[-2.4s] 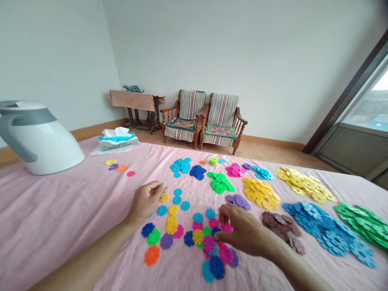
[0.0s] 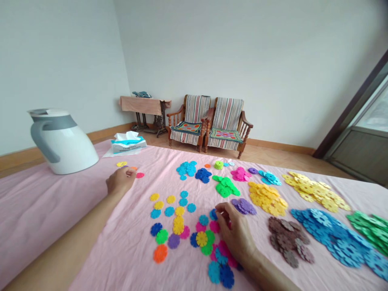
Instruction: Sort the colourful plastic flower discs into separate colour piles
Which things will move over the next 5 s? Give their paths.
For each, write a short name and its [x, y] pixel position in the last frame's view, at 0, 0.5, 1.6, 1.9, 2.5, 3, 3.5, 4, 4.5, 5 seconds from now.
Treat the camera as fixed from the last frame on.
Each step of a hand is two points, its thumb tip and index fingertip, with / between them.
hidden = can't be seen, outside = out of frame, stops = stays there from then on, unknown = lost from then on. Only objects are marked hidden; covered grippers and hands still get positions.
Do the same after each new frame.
yellow flower disc: [202, 239] [202, 239] [202, 239] [201, 239] [205, 233] [207, 229] [231, 202] [275, 194] hidden hidden
dark blue flower disc: hidden hidden hidden [229, 214] [229, 214] [229, 214] [229, 214] [229, 214] [229, 213] [220, 193]
left hand: [138, 174]/[137, 175] [177, 220]/[183, 210] [184, 207]/[185, 213] [175, 195]/[175, 200] [171, 194]/[172, 194] [176, 198]/[178, 201] [180, 196]/[182, 194] [171, 186]/[171, 187] stops
right hand: [219, 213]/[216, 213] [219, 213]/[215, 213] [219, 214]/[215, 215] [206, 235]/[202, 230] [208, 233]/[207, 234] [210, 229]/[209, 230] [235, 200]/[232, 200] [271, 190]/[268, 187] [231, 217]/[227, 214] [223, 194]/[223, 195]

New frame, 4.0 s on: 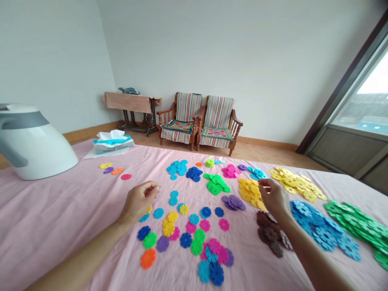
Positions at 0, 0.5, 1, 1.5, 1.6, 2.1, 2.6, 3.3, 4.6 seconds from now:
dark blue flower disc: [219, 212] [219, 211] [210, 192] [196, 177] hidden hidden hidden hidden hidden
dark blue flower disc: [206, 212] [206, 212] [206, 212] [206, 212] [206, 212] [206, 210] [195, 180] hidden hidden
dark blue flower disc: [144, 234] [144, 234] [144, 234] [144, 234] [144, 234] [144, 234] [144, 234] [140, 237] [190, 188]
left hand: [159, 187]/[160, 189] [158, 188]/[159, 189] [158, 187]/[159, 189] [156, 186]/[157, 189] [156, 187]/[158, 189] [156, 187]/[157, 188] [155, 187]/[157, 189] [150, 181]/[151, 183] [162, 197]/[163, 200]
right hand: [259, 186]/[256, 183] [221, 214]/[217, 212] [213, 192]/[213, 193] [202, 179]/[199, 179] [204, 188]/[201, 188] [212, 216]/[210, 210] [200, 182]/[196, 180] [149, 239]/[134, 240] [195, 190]/[192, 188]

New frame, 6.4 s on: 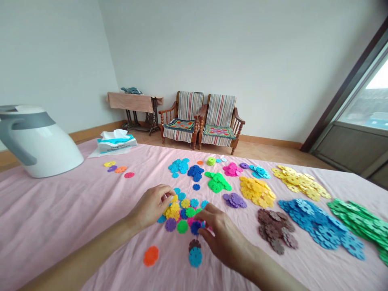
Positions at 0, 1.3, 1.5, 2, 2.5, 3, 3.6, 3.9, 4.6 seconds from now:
magenta flower disc: hidden hidden hidden [223, 178] [231, 170] hidden hidden hidden hidden
magenta flower disc: hidden hidden hidden [214, 226] [214, 226] [214, 226] [233, 171] [233, 169] hidden
left hand: [173, 197]/[177, 198] [165, 196]/[170, 199] stops
right hand: [204, 229]/[195, 226] [198, 227]/[195, 219] [197, 233]/[196, 224] [223, 178]/[222, 178] [233, 172]/[230, 172] [221, 232]/[217, 224] [235, 172]/[234, 172] [236, 169]/[234, 168] [202, 227]/[198, 220]

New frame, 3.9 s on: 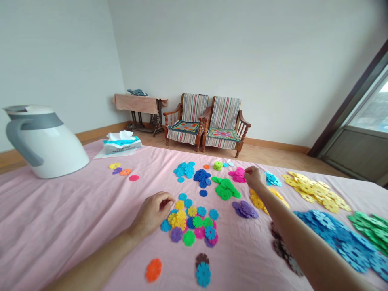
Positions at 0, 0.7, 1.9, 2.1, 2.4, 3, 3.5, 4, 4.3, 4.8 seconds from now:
light blue flower disc: [210, 233] [211, 231] [199, 226] [183, 204] [180, 178] hidden hidden hidden hidden hidden
light blue flower disc: [201, 211] [201, 211] [201, 211] [201, 211] [201, 211] [201, 211] [202, 211] [180, 174] hidden hidden
left hand: [171, 203]/[176, 205] [171, 203]/[175, 205] [199, 225]/[199, 228] [188, 205]/[186, 210] [181, 180]/[179, 181] [190, 188]/[191, 189] [204, 212]/[204, 209] [180, 175]/[177, 173] [183, 186]/[182, 184] [183, 198]/[184, 194]
right hand: [245, 174]/[242, 173] [212, 239]/[208, 230] [208, 225]/[203, 216] [216, 207]/[214, 208] stops

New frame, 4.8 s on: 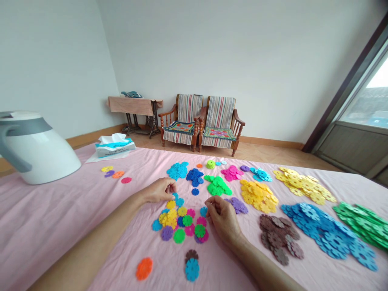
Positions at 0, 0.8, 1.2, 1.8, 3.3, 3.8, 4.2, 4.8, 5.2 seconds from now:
light blue flower disc: [175, 196] [173, 172] hidden hidden hidden hidden hidden hidden hidden
light blue flower disc: [180, 202] [180, 202] [180, 202] [177, 189] hidden hidden hidden hidden hidden
light blue flower disc: [204, 212] [204, 212] [204, 212] [204, 212] [196, 192] [173, 174] hidden hidden hidden
yellow flower disc: [171, 205] [171, 205] [171, 205] [171, 205] [171, 205] [171, 205] [171, 205] [173, 176] [173, 173]
left hand: [174, 198]/[175, 194] [175, 173]/[172, 172] [178, 192]/[178, 189] [180, 189]/[176, 185] [194, 192]/[193, 191] [172, 179]/[172, 177] [169, 209]/[172, 204] [176, 176]/[172, 174] [173, 179]/[172, 177]
right hand: [207, 203]/[206, 208] [206, 203]/[205, 208] [207, 204]/[205, 209] [207, 204]/[205, 209] [217, 234]/[219, 242] stops

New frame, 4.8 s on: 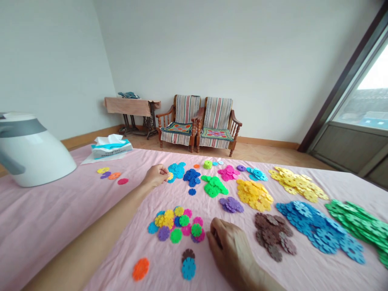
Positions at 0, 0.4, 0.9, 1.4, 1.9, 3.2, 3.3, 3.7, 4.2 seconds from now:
yellow flower disc: [169, 215] [169, 215] [169, 216] [171, 209] [171, 173] hidden hidden hidden hidden
yellow flower disc: hidden hidden hidden [171, 214] [171, 214] [172, 178] [171, 173] stops
left hand: [173, 176]/[168, 175] [170, 180]/[168, 178] [166, 228]/[170, 214] [170, 211]/[172, 208] [171, 176]/[169, 172] [174, 179]/[170, 178] [173, 173]/[170, 172] [174, 171]/[172, 170] [177, 216]/[184, 211]

